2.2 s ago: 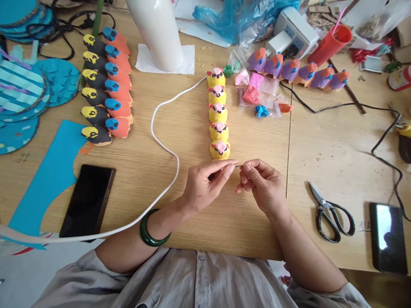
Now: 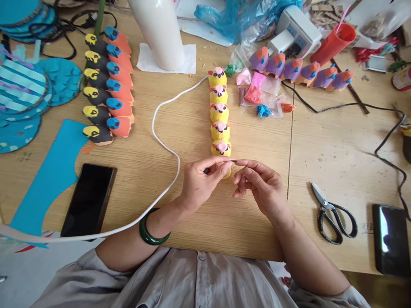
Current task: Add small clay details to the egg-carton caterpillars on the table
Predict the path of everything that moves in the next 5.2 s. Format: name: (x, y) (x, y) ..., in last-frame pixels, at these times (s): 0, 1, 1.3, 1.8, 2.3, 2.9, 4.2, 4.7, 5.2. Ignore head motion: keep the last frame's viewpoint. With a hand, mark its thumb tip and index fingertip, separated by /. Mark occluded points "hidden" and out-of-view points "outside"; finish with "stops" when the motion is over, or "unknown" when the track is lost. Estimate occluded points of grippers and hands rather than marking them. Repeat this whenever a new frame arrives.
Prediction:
thin black clay strip: (234, 161) (240, 167) (240, 169) (238, 168) (233, 162) (235, 165) (242, 172) (244, 165) (249, 169)
black clay lump: (207, 170) (213, 177) (213, 178) (212, 175) (208, 171) (208, 172) (213, 179) (212, 178) (210, 176)
left hand: (231, 163)/(233, 160) (239, 171)/(240, 167) (238, 172)/(240, 169) (238, 170)/(239, 172) (234, 162)/(235, 159) (235, 163)/(236, 165) (242, 175)/(242, 172) (235, 169)/(240, 163) (232, 167)/(236, 163)
right hand: (245, 169)/(235, 164) (243, 169)/(243, 168) (243, 170)/(243, 169) (240, 175)/(237, 168) (240, 178)/(234, 158) (243, 177)/(236, 166) (244, 171)/(241, 180) (248, 166)/(245, 170) (250, 164)/(246, 176)

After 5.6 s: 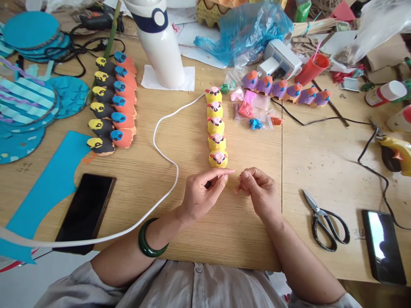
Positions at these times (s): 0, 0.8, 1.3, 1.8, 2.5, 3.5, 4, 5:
left hand: (228, 176)/(233, 173) (239, 185)/(239, 176) (233, 181)/(235, 181) (230, 178)/(235, 174) (233, 180)/(236, 174) (228, 177)/(234, 174) (231, 178)/(234, 177) (235, 182)/(236, 175)
right hand: (242, 171)/(240, 183) (239, 172)/(236, 184) (240, 174)/(236, 186) (240, 173)/(239, 178) (240, 172)/(239, 183) (241, 172)/(241, 179) (240, 174)/(233, 178) (237, 175)/(236, 187)

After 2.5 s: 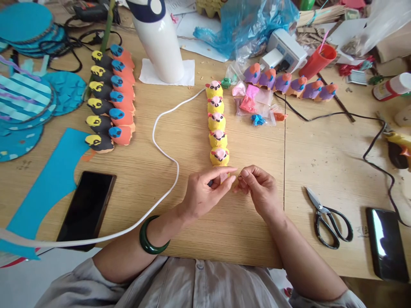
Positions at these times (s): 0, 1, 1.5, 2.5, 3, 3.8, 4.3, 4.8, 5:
left hand: (234, 177)/(238, 171) (230, 174)/(235, 171) (232, 175)/(236, 174) (237, 179)/(238, 172) (232, 172)/(233, 174) (237, 174)/(235, 180) stops
right hand: (242, 169)/(241, 180) (243, 169)/(243, 176) (242, 171)/(234, 175) (239, 172)/(238, 184) (245, 168)/(238, 168) (237, 178)/(236, 175) (236, 178)/(234, 172) (236, 179)/(237, 177) (237, 178)/(238, 174)

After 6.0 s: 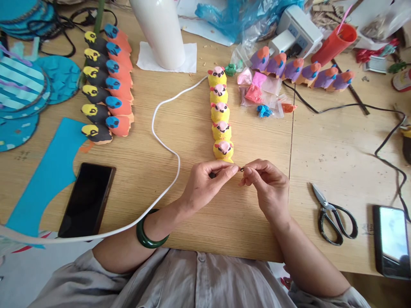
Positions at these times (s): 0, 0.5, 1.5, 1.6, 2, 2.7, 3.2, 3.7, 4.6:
thin black clay strip: (242, 169) (240, 168) (239, 165) (239, 163) (234, 166) (235, 166) (234, 167) (231, 165) (231, 163)
black clay lump: (213, 175) (211, 173) (203, 166) (200, 163) (206, 164) hidden hidden hidden hidden
left hand: (240, 167)/(239, 176) (239, 167)/(236, 173) (226, 153)/(229, 160) (223, 148)/(226, 153) (234, 172)/(235, 156) (226, 171)/(230, 160) (225, 169)/(229, 155) (227, 172)/(229, 156) (226, 166)/(228, 157)
right hand: (243, 168)/(245, 174) (246, 166)/(243, 164) (240, 165)/(240, 167) (240, 163)/(240, 165) (237, 167)/(236, 169) (237, 166)/(236, 168) (236, 167)/(234, 168) (233, 167)/(231, 168) (236, 165)/(233, 162)

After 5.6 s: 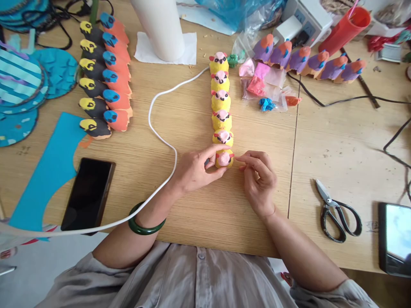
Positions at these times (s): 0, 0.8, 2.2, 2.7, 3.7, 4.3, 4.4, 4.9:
black clay lump: hidden (229, 159) (229, 169) (232, 171) (227, 166) (214, 152) (210, 151) (207, 163)
tiny black clay piece: hidden hidden hidden hidden (235, 172) (245, 157) (246, 159) (245, 163)
left hand: (224, 166)/(229, 151) (211, 146)/(238, 142) (234, 164)/(234, 164) (237, 167)/(237, 166) (232, 167)/(233, 161) (215, 147)/(223, 144) (213, 145)/(222, 145) (231, 164)/(236, 152)
right hand: (249, 165)/(234, 160) (246, 171)/(244, 164) (236, 173)/(237, 165) (235, 173)/(234, 168) (237, 172)/(233, 174) (249, 163)/(244, 159) (248, 164)/(246, 159) (246, 163)/(241, 167)

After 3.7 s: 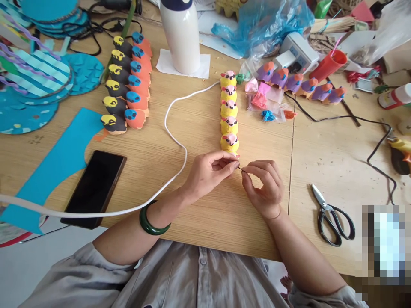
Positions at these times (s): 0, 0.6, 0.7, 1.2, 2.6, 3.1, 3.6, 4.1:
black clay lump: (236, 164) (226, 151) (222, 149) (219, 160) (220, 167) (225, 159) (230, 152) hidden
tiny black clay piece: (243, 170) (252, 157) (253, 159) (252, 161) (243, 166) (249, 165) (251, 164) (253, 164)
left hand: (241, 164)/(240, 161) (228, 146)/(233, 145) (226, 143)/(232, 145) (241, 161)/(244, 152) (242, 166)/(247, 165) (233, 153)/(245, 148) (230, 149)/(237, 139) (230, 148)/(240, 147)
right hand: (243, 171)/(241, 171) (255, 163)/(251, 159) (255, 163)/(253, 159) (254, 161)/(249, 166) (245, 165)/(240, 174) (248, 164)/(245, 168) (253, 159)/(249, 164) (256, 158)/(249, 166)

